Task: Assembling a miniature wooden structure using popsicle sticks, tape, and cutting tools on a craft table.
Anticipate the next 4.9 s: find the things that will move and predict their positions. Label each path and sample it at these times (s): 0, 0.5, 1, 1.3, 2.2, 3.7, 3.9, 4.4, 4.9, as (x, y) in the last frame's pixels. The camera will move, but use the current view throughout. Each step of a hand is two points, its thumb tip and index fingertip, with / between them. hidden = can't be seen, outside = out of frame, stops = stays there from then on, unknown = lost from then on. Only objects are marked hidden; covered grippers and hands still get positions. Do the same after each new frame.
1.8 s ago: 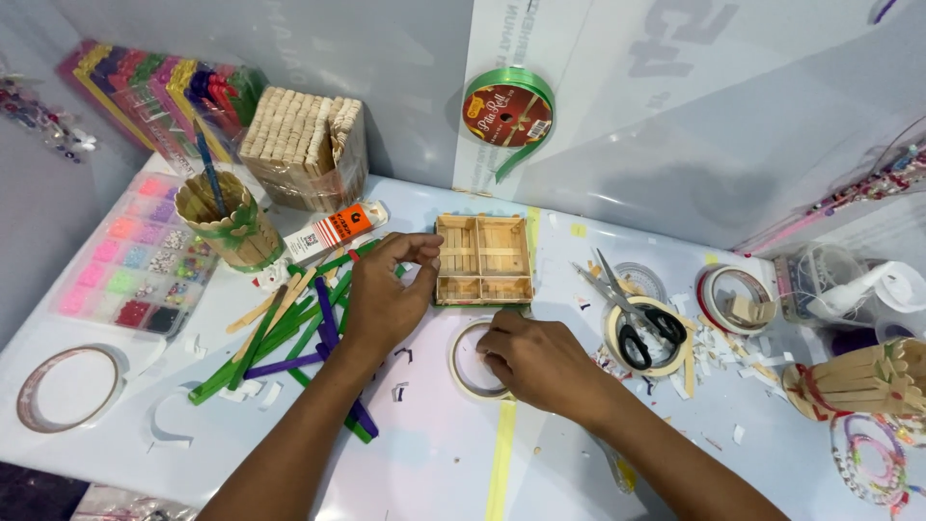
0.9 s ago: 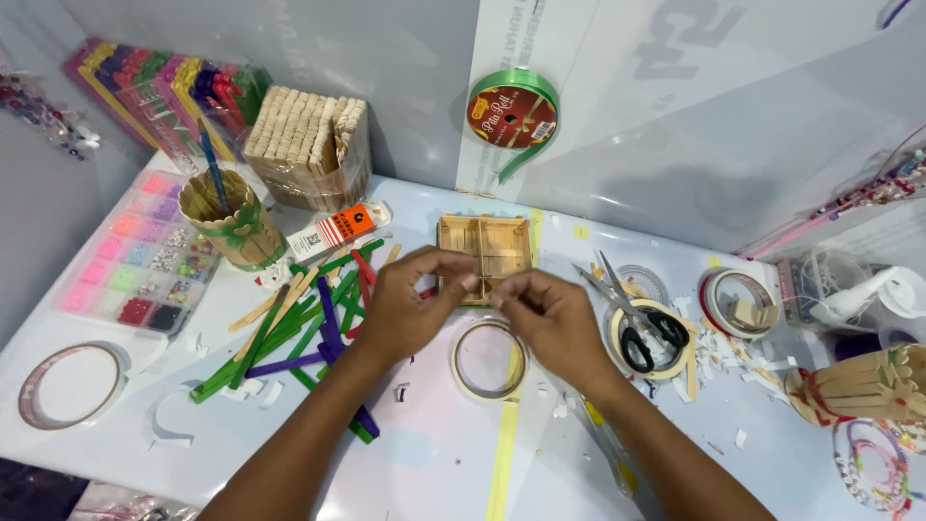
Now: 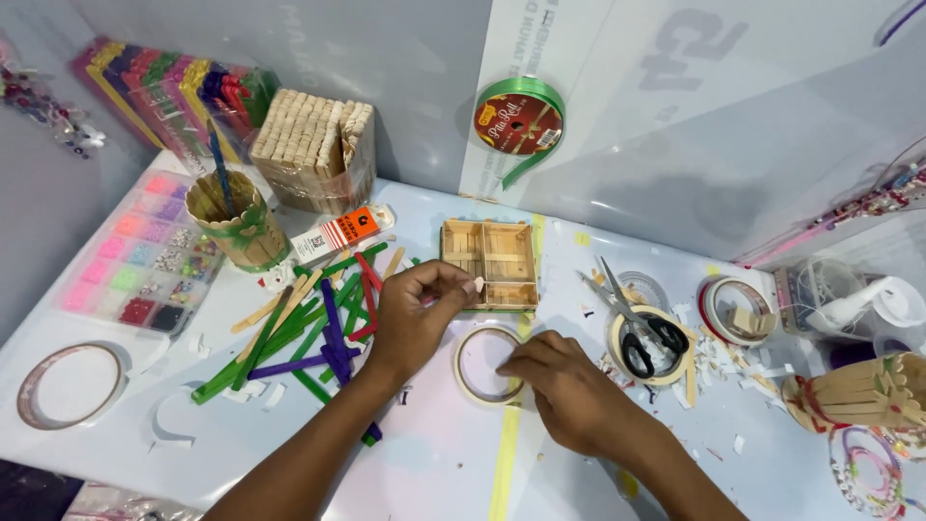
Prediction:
thin white double-sided tape roll: (491, 365) (512, 351) (525, 332) (553, 331) (532, 334) (539, 344) (540, 344) (541, 350) (543, 352)
tiny red heart cutout: (479, 284) (500, 301) (505, 312) (509, 321) (515, 317) (526, 336) stops
left hand: (474, 286)/(477, 290) (490, 302)/(495, 305) (506, 320)/(507, 312) (506, 327)/(506, 329) (510, 323)/(511, 325) (522, 336)/(526, 334) stops
right hand: (540, 384)/(498, 371) (560, 350)/(535, 339) (533, 349)/(520, 350) (552, 352)/(552, 362) (533, 345)/(531, 312) (543, 346)/(539, 337) (540, 347)/(543, 327) (538, 348)/(542, 341) (538, 346)/(541, 339)

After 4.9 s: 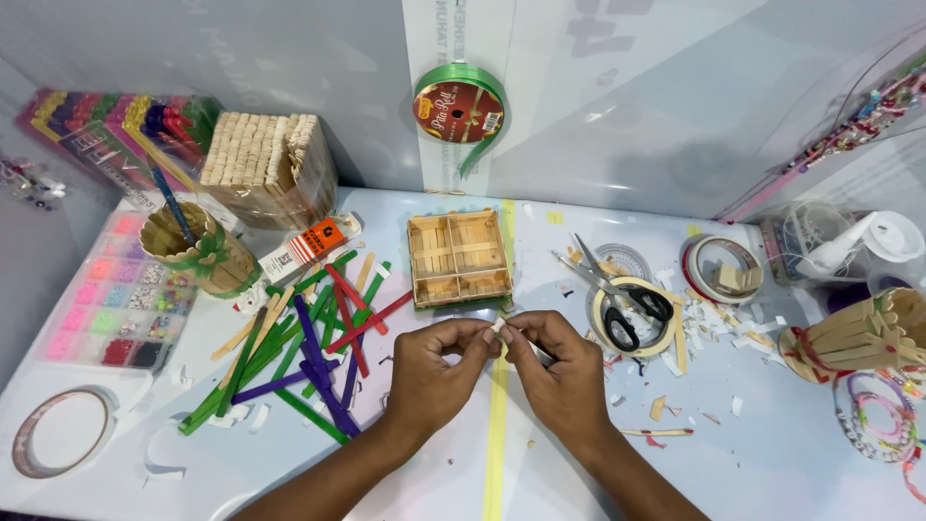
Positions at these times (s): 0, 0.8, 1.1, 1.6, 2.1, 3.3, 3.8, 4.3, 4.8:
thin white double-sided tape roll: (514, 340) (524, 342) (521, 344) (517, 345) (513, 347) (531, 286) (523, 297) (504, 301) (507, 308)
left hand: (493, 333)/(498, 327) (498, 336)/(505, 327) (498, 335)/(503, 332) (490, 330)/(496, 329) (491, 331)/(495, 335) (481, 329)/(489, 346) (488, 327)/(493, 334) (479, 321)/(486, 328) (481, 322)/(487, 327)
right hand: (507, 334)/(509, 327) (507, 333)/(510, 329) (508, 335)/(505, 334) (503, 339)/(504, 328) (498, 342)/(498, 337) (524, 321)/(509, 305) (497, 337)/(500, 333) (616, 329)/(615, 296) (626, 331)/(630, 290)

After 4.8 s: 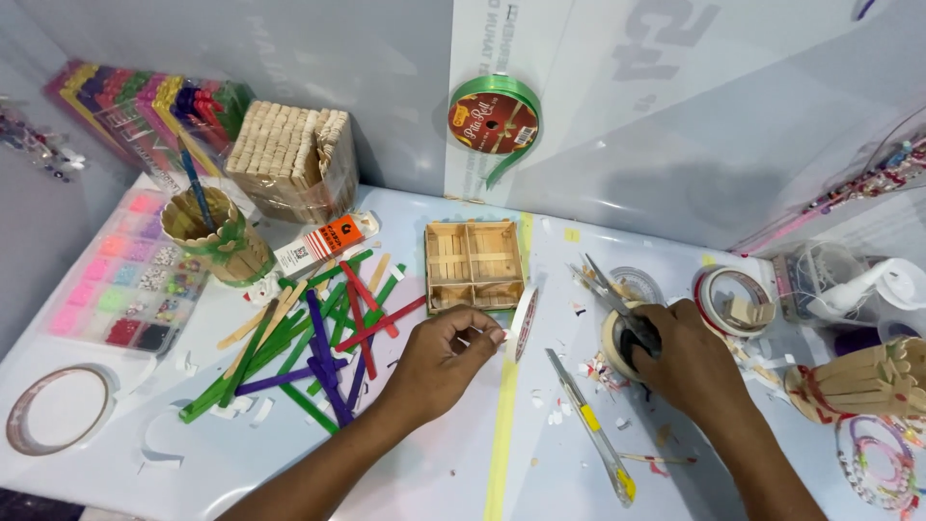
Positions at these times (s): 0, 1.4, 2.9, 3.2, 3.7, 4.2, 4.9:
black-handled scissors: (624, 310) (585, 383) (593, 360) (566, 420) (539, 415) (524, 374) (521, 365)
right hand: (636, 354)/(643, 313) (554, 439)/(559, 400) (562, 396)/(576, 339) (559, 460)/(535, 437) (526, 467)/(511, 428) (506, 427)/(497, 384) (502, 419)/(498, 374)

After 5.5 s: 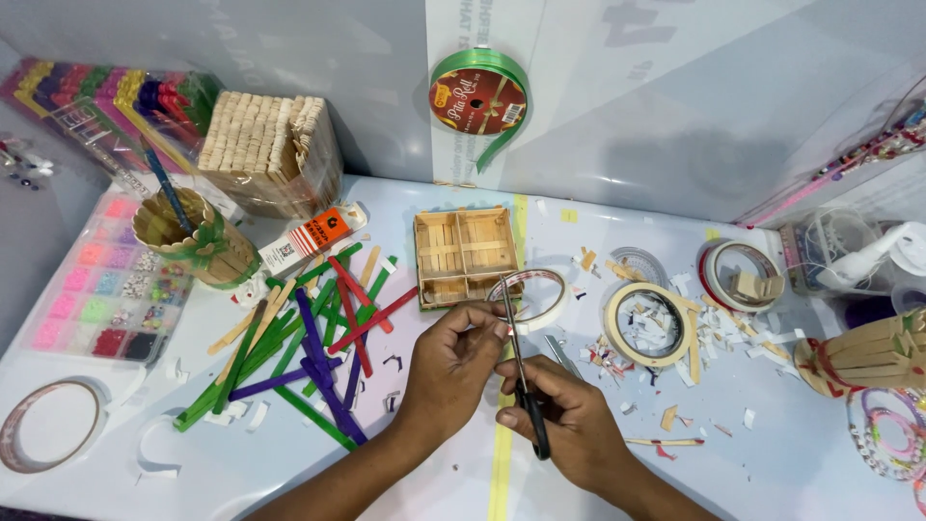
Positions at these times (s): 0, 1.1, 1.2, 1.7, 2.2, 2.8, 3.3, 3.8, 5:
thin white double-sided tape roll: (527, 298) (502, 279) (514, 287) (591, 310) (605, 319) (623, 329) stops
black-handled scissors: (518, 357) (592, 358) (629, 328) (640, 296) (588, 300) (508, 353) (513, 334) (510, 347) (507, 340)
tiny red heart cutout: (508, 327) (489, 315) (494, 321) (516, 334) (496, 314) (496, 315) (483, 311) (495, 317) (494, 316)
left hand: (499, 327)/(502, 338) (481, 311)/(488, 320) (489, 317)/(497, 326) (506, 333)/(513, 335) (486, 312)/(493, 316) (491, 321)/(495, 319) (480, 321)/(481, 319) (486, 321)/(494, 320) (490, 318)/(495, 321)
right hand: (499, 416)/(495, 369) (585, 435)/(558, 390) (578, 370)/(601, 353) (598, 327)/(616, 321) (562, 342)/(581, 324) (483, 398)/(494, 379) (484, 383)/(503, 352) (484, 394)/(495, 376) (481, 383)/(498, 374)

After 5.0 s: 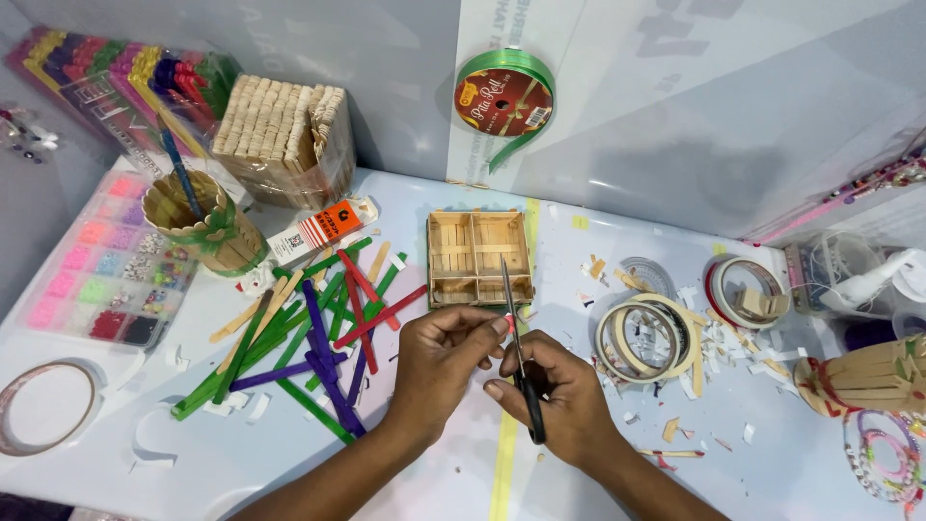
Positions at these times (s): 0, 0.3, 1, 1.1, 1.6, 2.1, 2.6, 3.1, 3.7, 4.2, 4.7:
black-handled scissors: (518, 346) (518, 347) (521, 353) (520, 353) (517, 353) (516, 358) (516, 364) (559, 324) (532, 316) (521, 321) (555, 310)
tiny red heart cutout: (508, 321) (507, 323) (506, 325) (505, 322) (499, 328) (496, 333) (493, 337) (503, 375) (503, 383) stops
left hand: (505, 323)/(509, 326) (501, 325)/(503, 322) (500, 325)/(503, 324) (501, 324)/(503, 325) (505, 334)/(477, 259) (498, 343)/(476, 242) (496, 342)/(476, 241) (501, 379)/(505, 372) (511, 336)/(493, 307) (491, 322)/(488, 323) (479, 317)/(475, 314)
right hand: (491, 388)/(507, 379) (490, 391)/(505, 382) (498, 401)/(505, 385) (499, 402)/(505, 384) (500, 411)/(504, 390) (503, 419)/(506, 394) (498, 417)/(509, 398) (538, 347)/(566, 319) (543, 310)/(547, 299) (538, 299)/(531, 301) (555, 281)/(565, 289)

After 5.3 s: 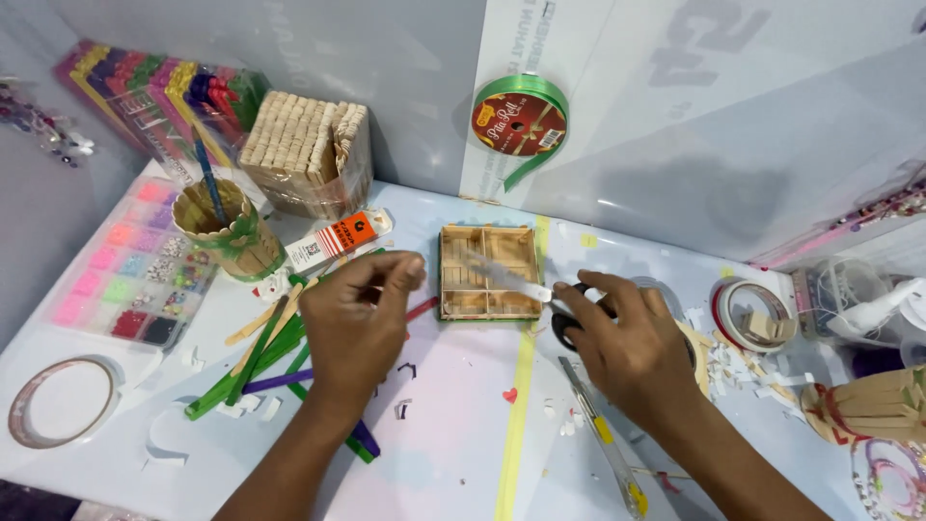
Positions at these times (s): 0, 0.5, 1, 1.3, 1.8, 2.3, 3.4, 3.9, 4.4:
black-handled scissors: (546, 295) (506, 264) (496, 261) stops
left hand: (415, 259)/(418, 261) (416, 259)/(432, 274) (471, 301)/(484, 287) (466, 297)/(484, 279) (494, 315)/(496, 280) (521, 413)/(502, 398) (489, 388)/(487, 396) (446, 361)/(479, 354) (444, 362)/(479, 356)
right hand: (574, 319)/(562, 290) (539, 279)/(522, 251) (529, 296)/(506, 283) (503, 324)/(491, 303) (497, 322)/(490, 320) (726, 338)/(724, 325) (659, 363)/(655, 352) (495, 401)/(499, 378) (499, 405)/(497, 401)

